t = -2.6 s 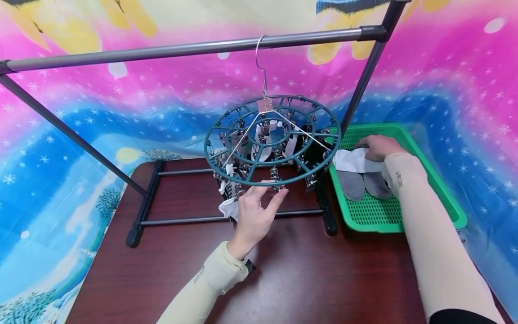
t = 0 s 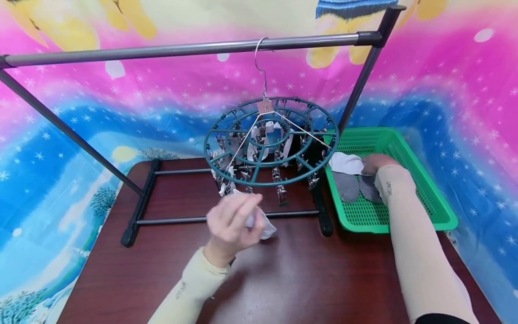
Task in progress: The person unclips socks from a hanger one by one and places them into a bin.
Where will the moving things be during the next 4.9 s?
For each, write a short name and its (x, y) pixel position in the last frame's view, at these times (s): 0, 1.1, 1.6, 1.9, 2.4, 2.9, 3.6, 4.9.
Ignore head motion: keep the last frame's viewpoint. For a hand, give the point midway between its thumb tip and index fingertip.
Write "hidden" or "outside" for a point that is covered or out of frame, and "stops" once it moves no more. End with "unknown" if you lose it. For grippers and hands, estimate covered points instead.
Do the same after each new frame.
white sock: (262, 224) (262, 224) (262, 224) (262, 224) (262, 224) (300, 217) (326, 220) (328, 219)
left hand: (259, 198) (228, 175) (235, 181) (244, 185) (261, 188) (270, 191) (284, 209) (300, 191)
right hand: (366, 166) (367, 161) (357, 147) (342, 170) (306, 207) (308, 218) (312, 206) (312, 209)

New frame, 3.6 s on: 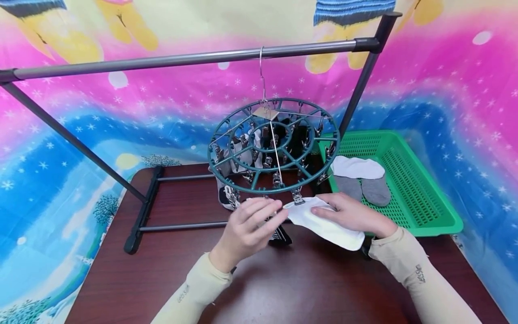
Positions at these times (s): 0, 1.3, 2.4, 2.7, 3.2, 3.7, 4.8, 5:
white sock: (325, 224) (327, 224) (338, 217) (363, 202) (375, 181) (365, 182) stops
left hand: (285, 213) (301, 195) (298, 195) (297, 196) (297, 197) (297, 197) (292, 196) (292, 196)
right hand: (314, 210) (314, 213) (333, 213) (360, 196) (370, 172) (358, 178) (367, 174) (367, 175)

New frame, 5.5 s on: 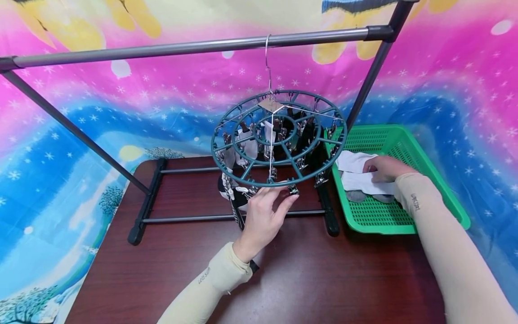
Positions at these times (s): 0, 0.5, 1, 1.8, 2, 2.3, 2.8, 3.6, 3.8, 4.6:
black and white checkered sock: (239, 216) (239, 216) (239, 216) (239, 216) (239, 216) (239, 216) (239, 216) (239, 216) (297, 213) (312, 216)
left hand: (298, 193) (298, 194) (299, 195) (240, 190) (224, 168) (227, 166) (230, 171) (261, 188) (270, 189) (282, 193)
right hand: (373, 177) (376, 179) (375, 179) (372, 178) (372, 178) (371, 178) (378, 164) (334, 198) (317, 208) (315, 216)

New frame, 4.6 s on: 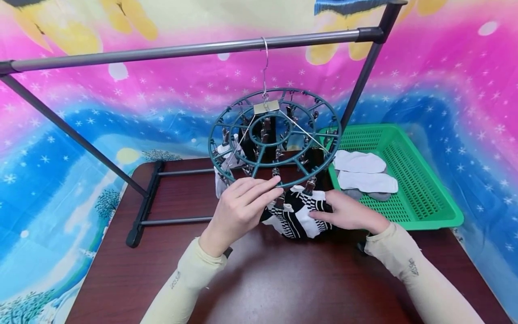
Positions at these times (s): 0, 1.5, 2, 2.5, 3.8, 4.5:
black and white checkered sock: (309, 213) (332, 227) (332, 228) (331, 227) (340, 228) (366, 175)
left hand: (279, 191) (303, 195) (309, 191) (310, 189) (304, 187) (300, 188)
right hand: (312, 215) (323, 223) (324, 225) (326, 225) (334, 225) (362, 169)

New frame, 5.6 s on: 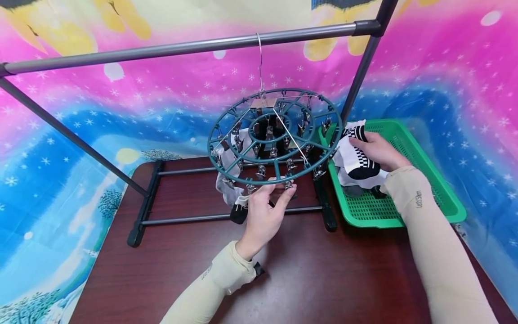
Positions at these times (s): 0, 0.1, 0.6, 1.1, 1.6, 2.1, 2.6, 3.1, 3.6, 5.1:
black and white checkered sock: (355, 153) (354, 154) (348, 158) (348, 165) (350, 169) stops
left hand: (297, 186) (297, 186) (297, 186) (297, 186) (295, 186) (296, 186) (296, 185) (298, 187) (303, 191) (249, 174)
right hand: (353, 138) (352, 139) (347, 142) (347, 145) (352, 149) (351, 154) (348, 163) unknown

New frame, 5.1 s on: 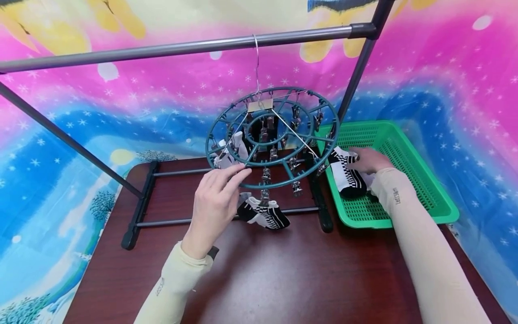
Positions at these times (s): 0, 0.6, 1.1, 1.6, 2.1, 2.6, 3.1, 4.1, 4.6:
black and white checkered sock: (263, 212) (263, 212) (263, 212) (287, 219) (302, 216) (317, 217) stops
left hand: (245, 175) (253, 187) (266, 186) (277, 193) (277, 194) (283, 206) (289, 195) (301, 188) (299, 188)
right hand: (349, 156) (340, 163) (310, 202) (292, 215) (303, 201) (317, 199) (320, 210) stops

